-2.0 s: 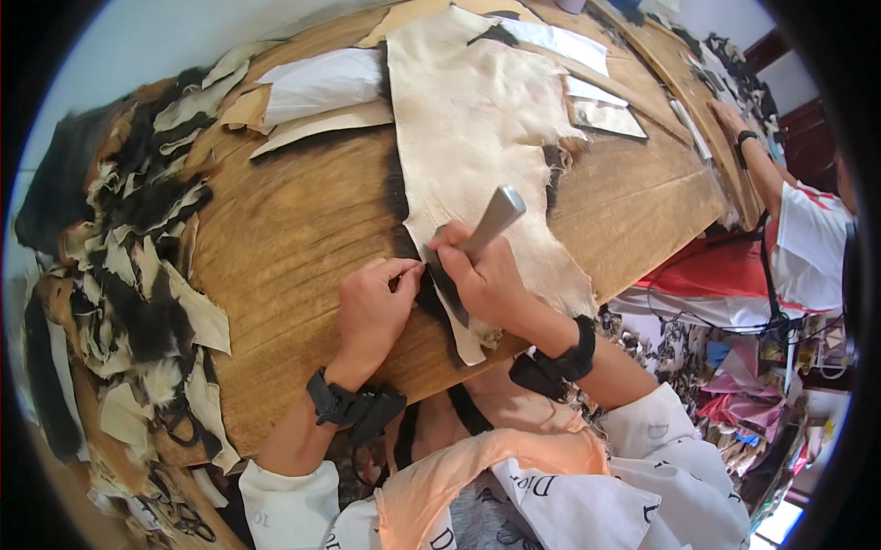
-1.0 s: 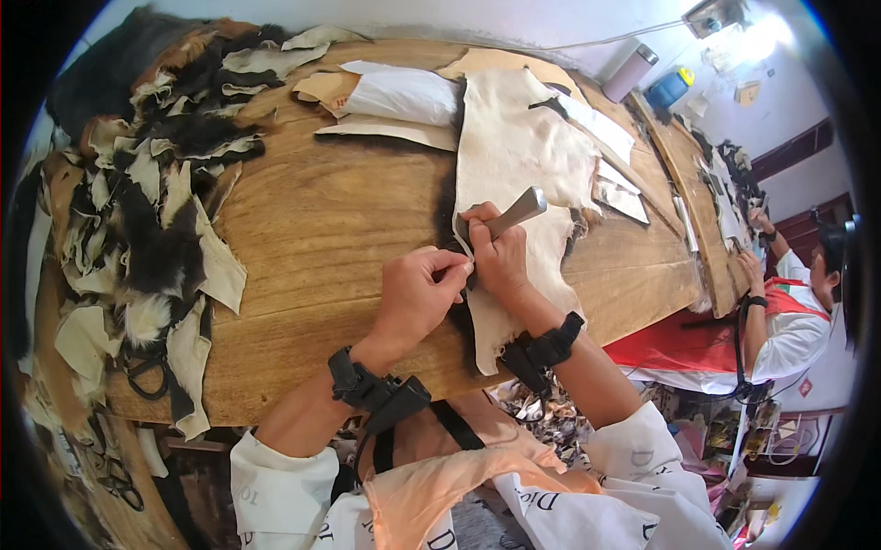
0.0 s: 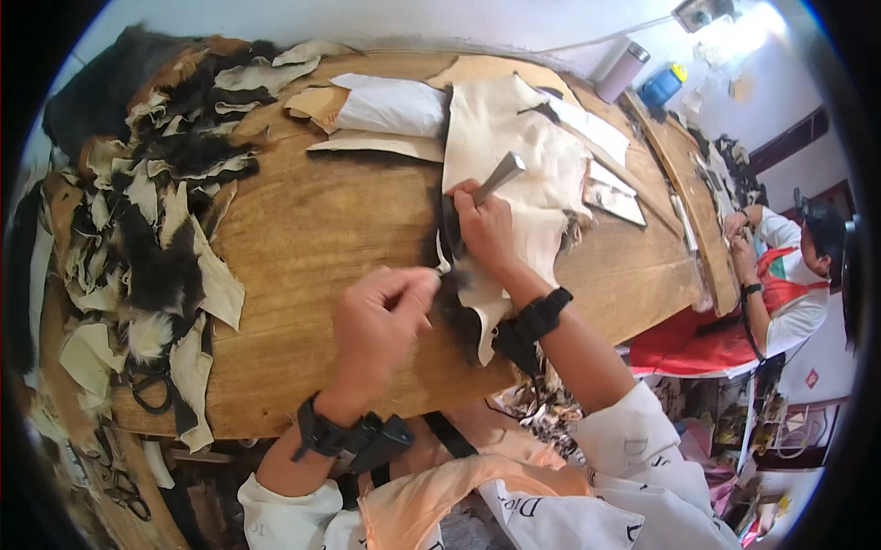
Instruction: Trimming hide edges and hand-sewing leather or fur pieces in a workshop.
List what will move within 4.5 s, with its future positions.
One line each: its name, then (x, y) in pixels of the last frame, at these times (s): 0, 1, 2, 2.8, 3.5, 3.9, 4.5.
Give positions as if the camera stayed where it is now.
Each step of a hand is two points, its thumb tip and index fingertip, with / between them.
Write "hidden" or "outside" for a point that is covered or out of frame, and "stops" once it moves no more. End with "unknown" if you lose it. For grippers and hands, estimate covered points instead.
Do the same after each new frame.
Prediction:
large cream hide with dark fur underside: (512, 186) (511, 195) (458, 214) (487, 232) (438, 275) (428, 275) (504, 320)
steel fur knife with wide blade: (486, 188) (648, 246) (643, 200) (647, 220) hidden hidden (665, 227)
long flat wooden straightedge: (626, 179) (626, 179) (626, 171) (658, 175) (658, 164) stops
left hand: (420, 277)/(422, 276) (468, 293)/(486, 266) (497, 129)/(470, 88) (591, 245)/(605, 219) (308, 334)/(296, 315) (260, 329)/(253, 333) (345, 221)/(319, 234)
right hand: (462, 191)/(453, 196) (652, 256)/(655, 248) (634, 215)/(634, 194) (647, 226)/(648, 216) (610, 186)/(603, 179) (545, 197)/(537, 190) (620, 296)/(618, 297)

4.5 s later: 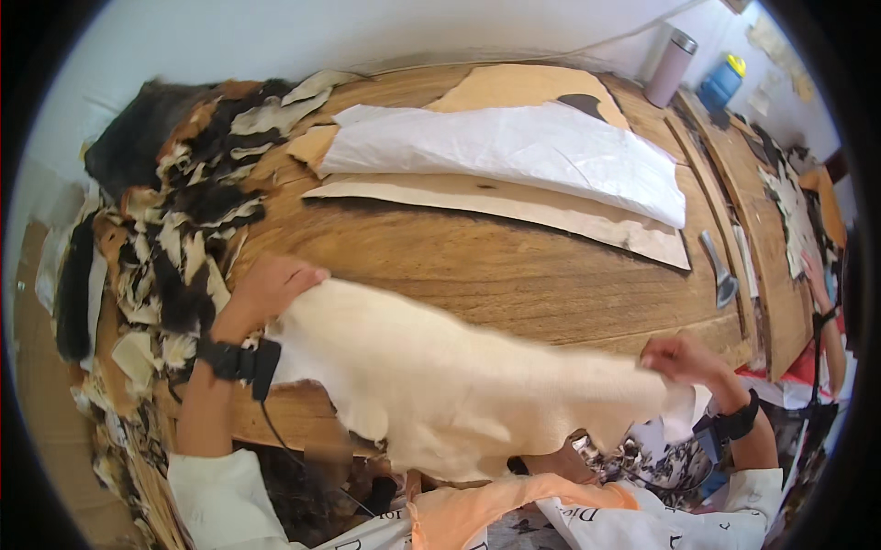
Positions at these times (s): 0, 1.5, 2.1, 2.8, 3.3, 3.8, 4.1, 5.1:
large cream hide with dark fur underside: (475, 385) (447, 277) (490, 274) (598, 283) (607, 289) (616, 290) (627, 288) (552, 295)
tan paper pattern with red print and white back: (509, 144) (509, 144) (509, 144) (509, 144) (509, 144) (509, 144) (509, 144) (541, 149)
left hand: (323, 274)/(308, 282) (311, 217)/(304, 226) (306, 207)/(296, 213) (581, 299)/(582, 255) (591, 316)/(591, 261) (585, 323)/(584, 259) (591, 323)/(585, 257) (579, 321)/(548, 280)
right hand: (641, 362)/(641, 361) (584, 309)/(579, 264) (583, 314)/(579, 267) (623, 243)/(615, 238) (656, 282)/(653, 288) (692, 303)/(695, 319) (694, 288)/(704, 304) (693, 166)/(684, 159)

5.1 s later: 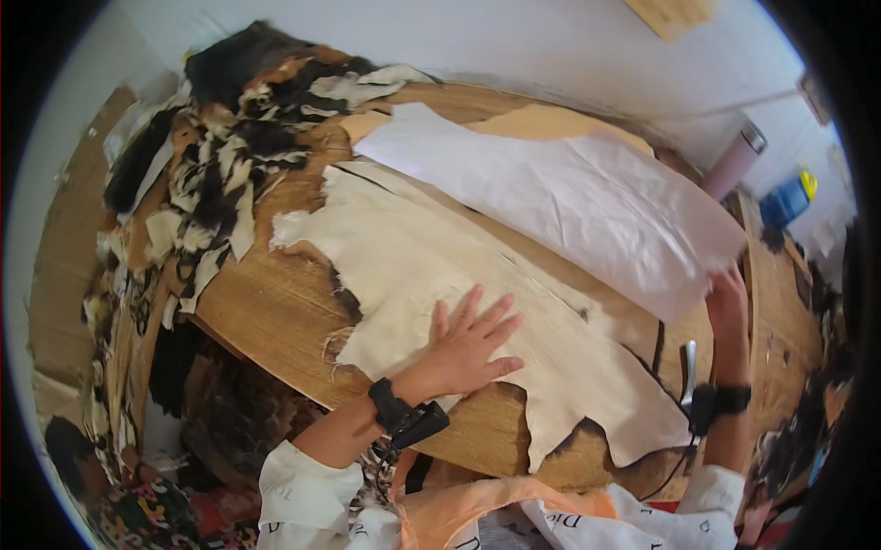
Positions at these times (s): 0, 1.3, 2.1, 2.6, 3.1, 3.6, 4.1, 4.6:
large cream hide with dark fur underside: (475, 316) (455, 385) stops
tan paper pattern with red print and white back: (578, 199) (523, 257) (502, 260) (508, 259) (508, 271) (517, 256) (512, 248) (519, 247)
left hand: (512, 361)/(506, 312) (376, 223)/(368, 191) (366, 215)/(364, 187) (362, 214)/(359, 187) (357, 225)/(357, 193) (384, 225)/(368, 197) (367, 228)/(359, 203) (332, 162)/(332, 163)
right hand: (715, 268)/(710, 258) (638, 413)/(633, 392) (642, 455)/(642, 437) (744, 368)/(746, 363) (736, 381)/(738, 371) (676, 410)/(681, 412) (682, 411)/(685, 413) (675, 352)/(672, 343)

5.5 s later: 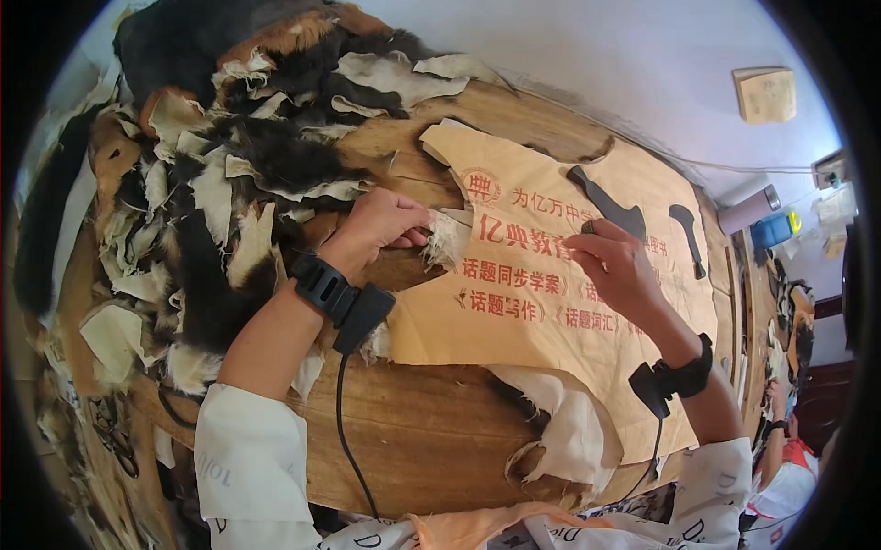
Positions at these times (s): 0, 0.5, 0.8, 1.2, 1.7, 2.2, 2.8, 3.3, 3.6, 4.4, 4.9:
tan paper pattern with red print and white back: (571, 289) (571, 289) (571, 289) (581, 281) (570, 282) (570, 282) (570, 282) (570, 282) (573, 303) (592, 287) (636, 215)
sewing needle with pale thread: hidden hidden hidden hidden hidden hidden (672, 393) (699, 463) (665, 433) (728, 326) (752, 253)
left hand: (433, 216)/(429, 223) (431, 212)/(429, 222) (423, 250)/(415, 242) (436, 295)/(430, 291) (410, 252)/(405, 252) (457, 389)/(446, 319) (426, 359)/(430, 308) (421, 307)/(402, 294) (408, 327)/(387, 300) (486, 370)/(480, 348) (615, 257)/(610, 251)
right hand: (578, 256)/(573, 247) (501, 294)/(513, 245) (499, 297)/(513, 246) (504, 293)/(516, 245) (482, 331)/(478, 279) (484, 323)/(468, 291) (673, 402)/(677, 390) (698, 472)/(706, 462) (661, 454)/(671, 436) (751, 358)/(755, 348) (751, 264)/(750, 256)

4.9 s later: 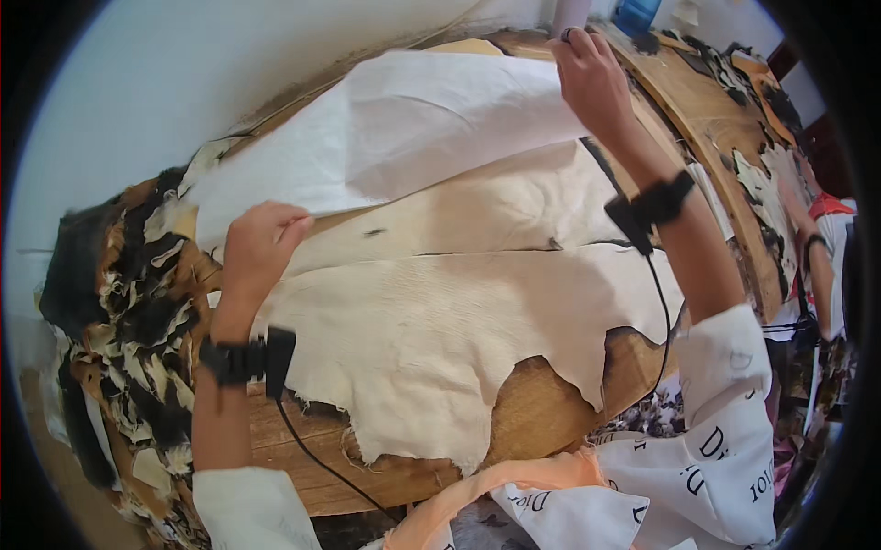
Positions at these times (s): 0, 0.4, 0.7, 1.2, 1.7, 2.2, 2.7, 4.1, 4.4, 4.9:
sewing needle with pale thread: (555, 44) (458, 249) (480, 246) (514, 244) (448, 242) (442, 236) (447, 236) (428, 252) (420, 258) (749, 281)
left hand: (314, 231)/(314, 226) (411, 269)/(403, 268) (417, 272)/(409, 274) (417, 270)/(413, 253) (413, 270)/(415, 256) (428, 266)/(428, 250) (428, 260)/(429, 254) (422, 261)/(425, 251) (422, 259)/(427, 250) (428, 265)/(434, 249)
right hand: (567, 57)/(557, 49) (464, 259)/(463, 254) (494, 249)/(495, 252) (534, 249)/(523, 248) (457, 264)/(456, 246) (452, 260)/(453, 244) (461, 239)/(454, 225) (451, 266)/(442, 252) (450, 273)/(437, 273) (778, 274)/(775, 264)

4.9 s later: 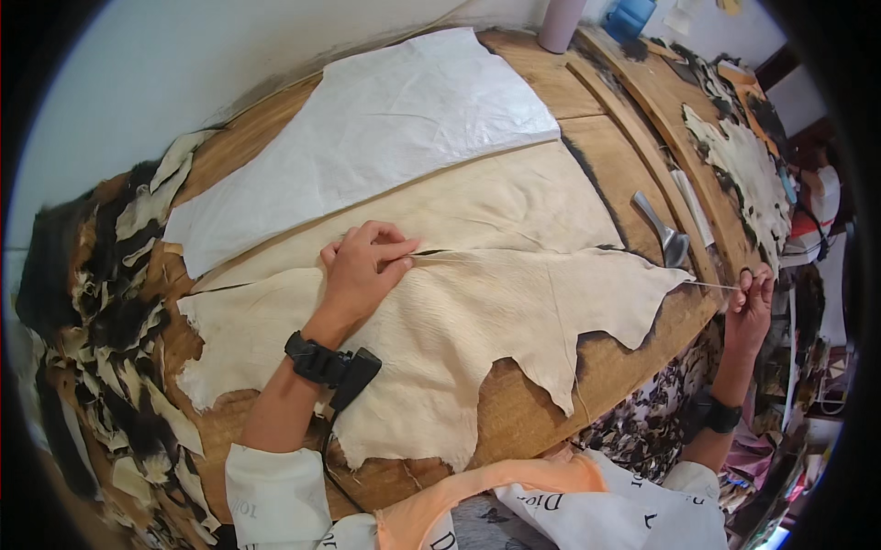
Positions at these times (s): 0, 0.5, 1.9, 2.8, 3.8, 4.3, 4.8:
sewing needle with pale thread: (730, 286) (739, 305) (622, 337) (443, 305) (456, 306) (577, 353) (491, 344)
left hand: (405, 267)/(411, 250) (407, 264)/(411, 245) (405, 264)/(411, 252) (425, 297)/(430, 288) (440, 309)/(446, 300) (403, 253)/(402, 253) (418, 273)/(416, 275)
right hand: (758, 280)/(756, 271) (761, 288)/(768, 277) (616, 351)/(621, 342) (458, 308)/(451, 306) (501, 316)/(489, 315) (611, 368)/(609, 371) (509, 342)/(504, 344)

